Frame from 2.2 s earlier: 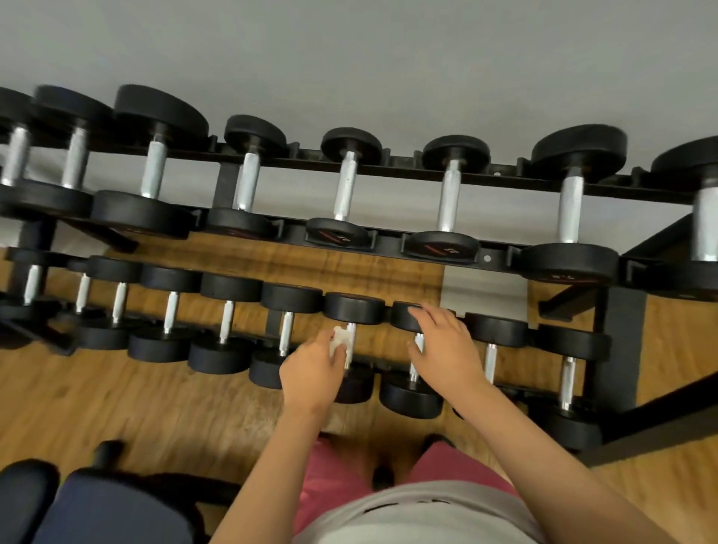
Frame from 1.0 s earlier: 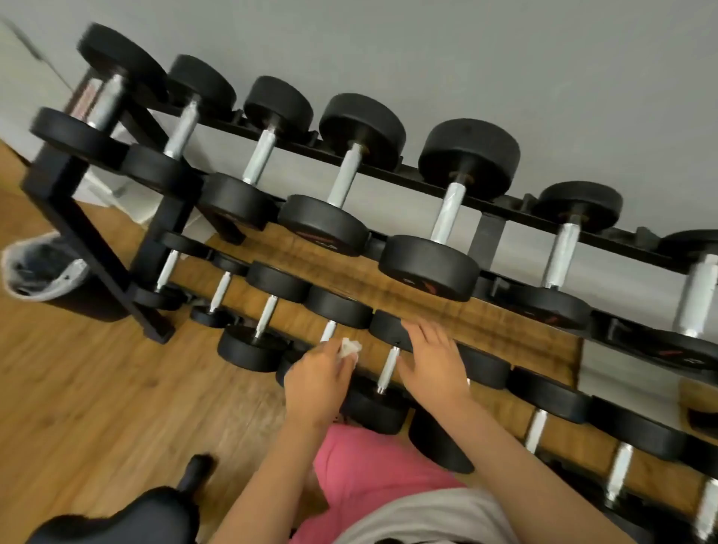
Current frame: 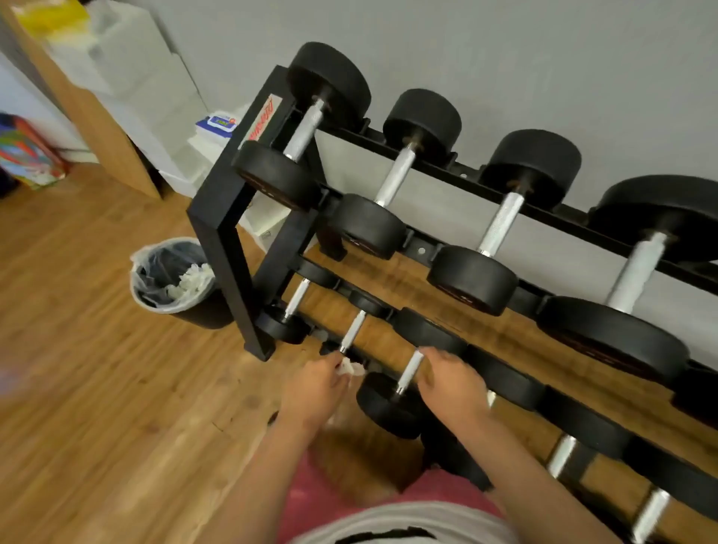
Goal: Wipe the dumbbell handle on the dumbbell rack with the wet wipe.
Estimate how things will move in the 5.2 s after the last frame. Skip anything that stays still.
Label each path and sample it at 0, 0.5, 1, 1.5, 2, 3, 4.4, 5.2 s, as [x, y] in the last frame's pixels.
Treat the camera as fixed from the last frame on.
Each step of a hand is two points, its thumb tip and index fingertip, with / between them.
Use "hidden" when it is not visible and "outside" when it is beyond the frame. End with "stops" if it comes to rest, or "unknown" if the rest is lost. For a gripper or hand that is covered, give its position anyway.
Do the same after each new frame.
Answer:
white wet wipe: [350, 368] [230, 311] [279, 295] [291, 300] [301, 266] [314, 275] [314, 299] [308, 287]
left hand: [345, 370]/[342, 373] [224, 316]/[221, 316] [279, 296]/[280, 289] [292, 302]/[292, 299] [292, 327]/[256, 307] [285, 339]/[251, 312] [277, 304]/[264, 296] [280, 307]/[279, 306]
right hand: [416, 369]/[421, 345] [283, 322]/[291, 302] [299, 301]/[303, 284] [288, 297]/[291, 289] [300, 268]/[299, 260] [317, 286]/[313, 277] [311, 300]/[312, 294] [309, 288]/[310, 283]

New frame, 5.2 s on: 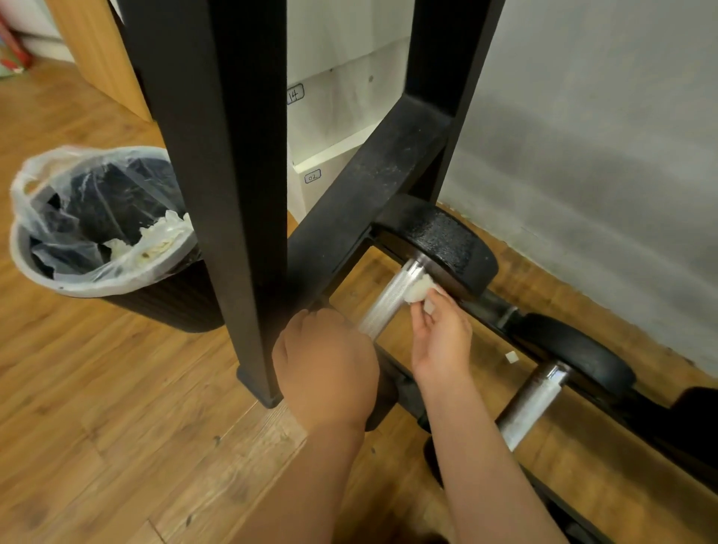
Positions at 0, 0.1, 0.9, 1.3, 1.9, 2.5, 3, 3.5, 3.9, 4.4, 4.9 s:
white wet wipe: [420, 289] [418, 286] [413, 279] [417, 278] [416, 279] [413, 291] [400, 311] [408, 295] [398, 308] [400, 314] [386, 327]
left hand: [351, 331]/[345, 328] [350, 332]/[346, 329] [352, 331]/[352, 341] [352, 332]/[352, 344] [353, 334]/[352, 342] [351, 333]/[349, 341] [351, 333]/[349, 344] [354, 331]/[351, 342] [336, 325]/[322, 313] [320, 332]/[317, 321] [319, 332]/[318, 319]
right hand: [421, 294]/[423, 281] [423, 295]/[427, 282] [409, 281]/[416, 273] [412, 273]/[412, 273] [408, 273]/[409, 275] [410, 284]/[411, 286] [393, 304]/[393, 306] [404, 283]/[398, 289] [394, 296]/[399, 300] [388, 309]/[394, 301] [374, 318]/[377, 315]

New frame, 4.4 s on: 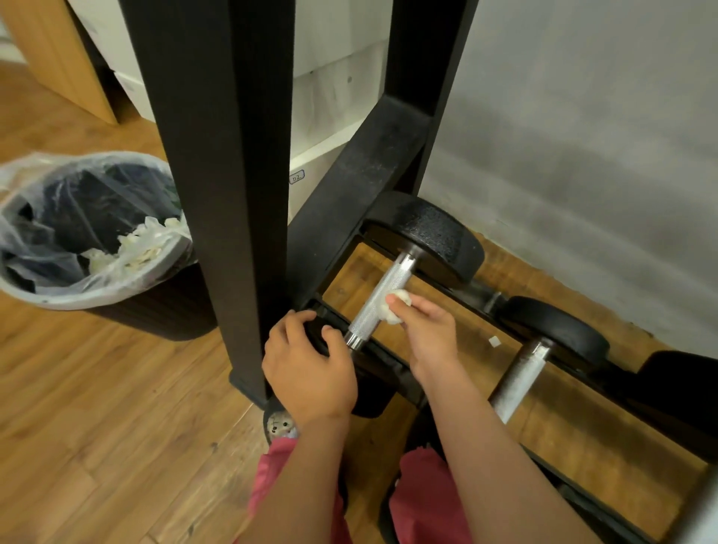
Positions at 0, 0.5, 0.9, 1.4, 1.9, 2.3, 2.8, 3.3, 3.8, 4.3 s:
white wet wipe: [395, 305] [383, 318] [381, 328] [369, 344] [373, 332] [409, 274] [392, 320] [370, 330] [360, 298] [377, 257]
left hand: [324, 326]/[316, 317] [323, 326]/[318, 314] [324, 326]/[317, 314] [323, 327]/[316, 315] [322, 326]/[316, 315] [322, 327]/[317, 316] [329, 324]/[317, 316] [363, 334]/[365, 319] [350, 294]/[348, 291] [374, 255]/[365, 253]
right hand: [384, 300]/[388, 293] [371, 310]/[373, 308] [367, 324]/[375, 315] [353, 344]/[355, 339] [359, 323]/[372, 313] [397, 267]/[408, 268] [384, 313]/[389, 313] [383, 329]/[376, 310] [384, 343]/[366, 344] [397, 346]/[367, 347]

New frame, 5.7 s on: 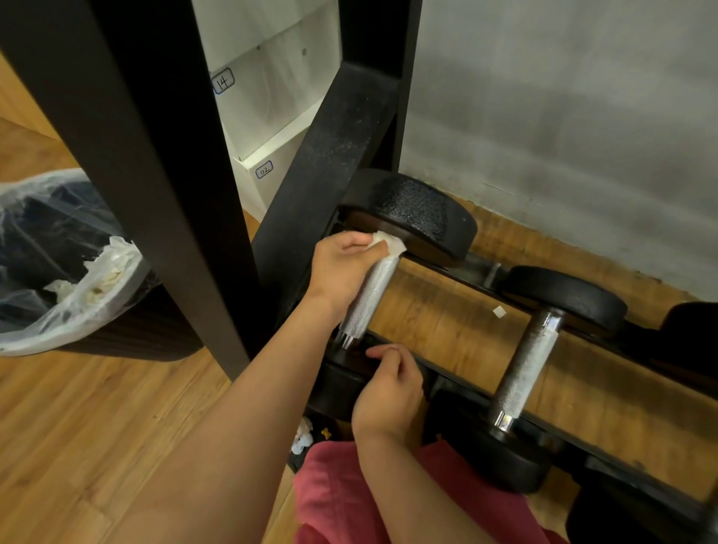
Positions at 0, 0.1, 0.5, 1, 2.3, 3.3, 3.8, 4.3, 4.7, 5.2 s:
white wet wipe: [387, 245] [382, 242] [386, 244] [384, 250] [351, 270] [370, 267] [372, 264] [380, 263] [385, 256] [366, 267]
left hand: [387, 245]/[381, 240] [382, 243]/[382, 241] [387, 249]/[381, 242] [381, 258]/[382, 252] [347, 268]/[343, 263] [377, 270]/[369, 260] [386, 265]/[379, 263] [371, 259]/[379, 254] [400, 254]/[383, 247] [370, 265]/[369, 265]

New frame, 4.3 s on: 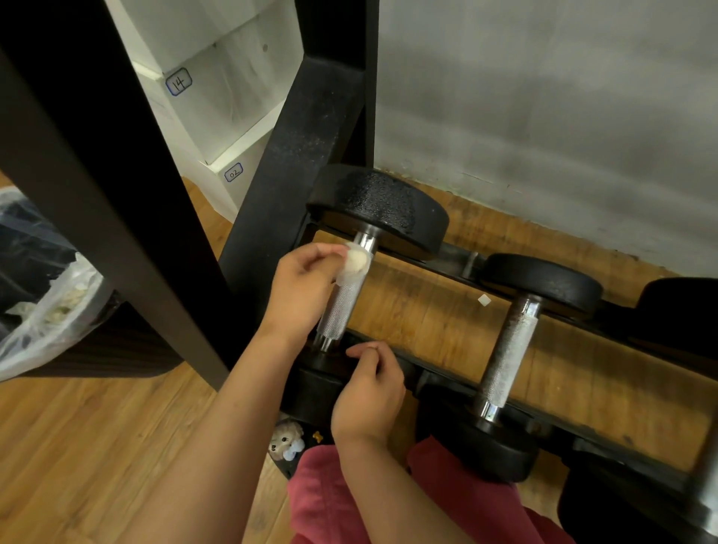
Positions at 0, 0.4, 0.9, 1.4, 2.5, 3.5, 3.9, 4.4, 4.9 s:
white wet wipe: [353, 261] [359, 253] [340, 266] [335, 280] [325, 330] [368, 246] [363, 259] [325, 328] [363, 251]
left hand: [344, 257]/[352, 252] [373, 250]/[357, 244] [344, 263]/[343, 264] [333, 278]/[337, 280] [325, 345]/[319, 325] [364, 245]/[356, 248] [369, 265]/[355, 271] [321, 337]/[311, 326] [358, 244]/[350, 250]

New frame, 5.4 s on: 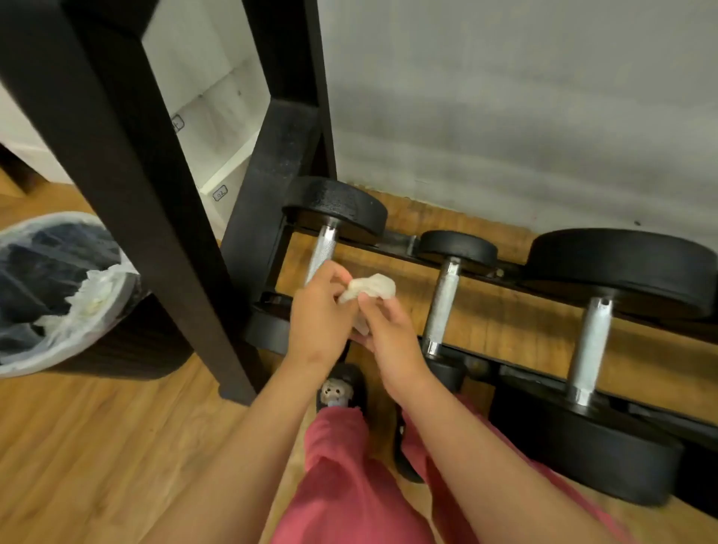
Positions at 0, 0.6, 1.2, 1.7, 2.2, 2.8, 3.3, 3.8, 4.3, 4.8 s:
white wet wipe: [369, 290] [468, 367] [415, 366] [436, 381] [492, 309] [446, 253] [472, 304] [466, 276] [457, 274] [463, 274]
left hand: [358, 295]/[353, 289] [392, 349]/[388, 331] [393, 348]/[398, 343] [398, 348]/[398, 344] [433, 317]/[417, 322] [439, 307]/[427, 330] [440, 308]/[430, 332] [440, 307]/[428, 333] [441, 308]/[429, 333] [436, 316]/[426, 335]
right hand: [360, 296]/[351, 289] [475, 374]/[460, 372] [418, 372]/[414, 369] [447, 391]/[446, 388] [500, 315]/[495, 311] [455, 245]/[445, 239] [478, 306]/[476, 302] [464, 276]/[469, 276] [460, 277]/[468, 270] [461, 269]/[477, 270]

